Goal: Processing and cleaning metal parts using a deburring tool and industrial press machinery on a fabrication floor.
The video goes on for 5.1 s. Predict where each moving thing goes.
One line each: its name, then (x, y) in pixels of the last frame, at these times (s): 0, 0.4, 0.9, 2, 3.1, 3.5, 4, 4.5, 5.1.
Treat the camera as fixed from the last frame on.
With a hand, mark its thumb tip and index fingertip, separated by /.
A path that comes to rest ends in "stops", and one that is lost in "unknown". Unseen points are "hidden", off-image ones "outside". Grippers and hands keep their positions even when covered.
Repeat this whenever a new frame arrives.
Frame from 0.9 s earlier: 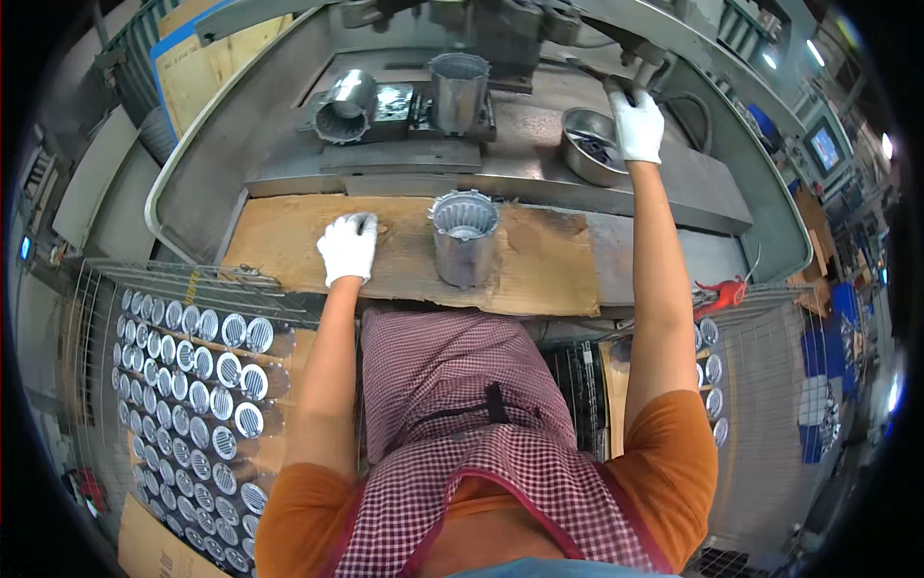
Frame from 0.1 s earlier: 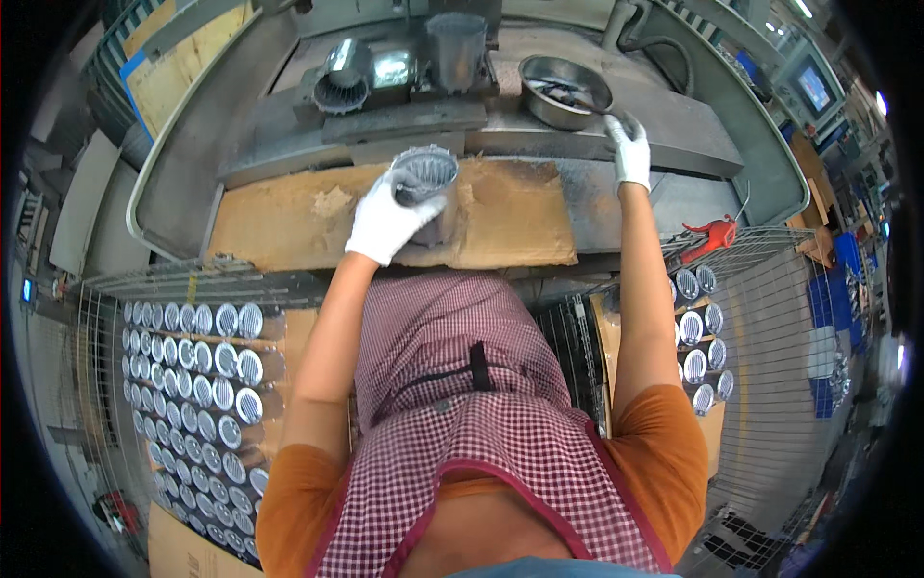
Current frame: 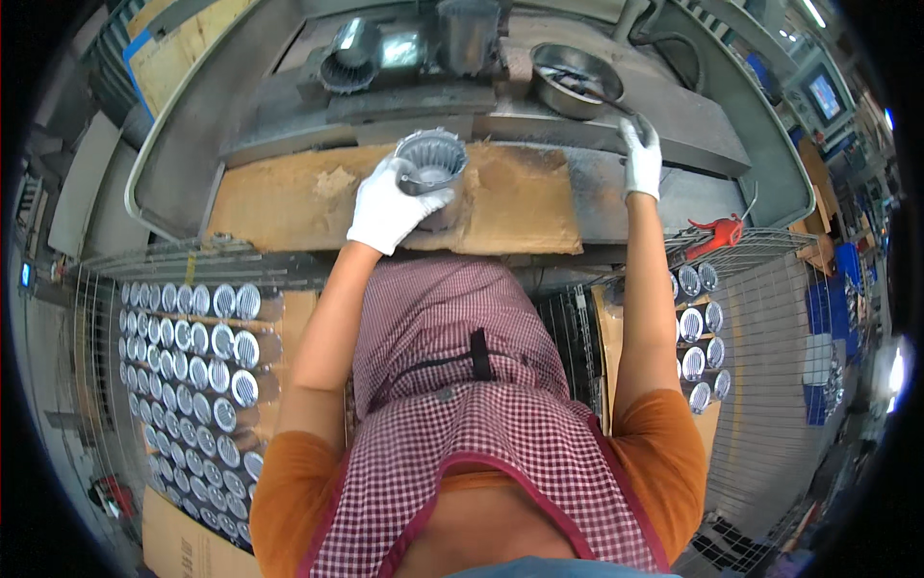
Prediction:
finned cylindrical metal housing: (430, 176) (492, 258) (554, 324) hidden hidden hidden hidden (671, 411) (671, 411)
finned cylindrical metal housing: (253, 387) (253, 387) (253, 387) (253, 387) (262, 413) (277, 397) (247, 181) (257, 177) (263, 178)
left hand: (443, 199)/(413, 183) (498, 313)/(470, 275) (510, 346)/(529, 253) (444, 208)/(430, 190) (273, 398)/(267, 397) (275, 390)/(266, 392) (248, 197)/(238, 186) (277, 165)/(260, 154) (343, 165)/(327, 153)
right hand: (619, 120)/(633, 116) (569, 231)/(566, 221) (619, 319)/(575, 301) (704, 269)/(721, 253) (691, 178)/(698, 177) (691, 186)/(698, 186) (684, 187)/(691, 189) (674, 201)/(680, 197) (666, 187)/(664, 194)

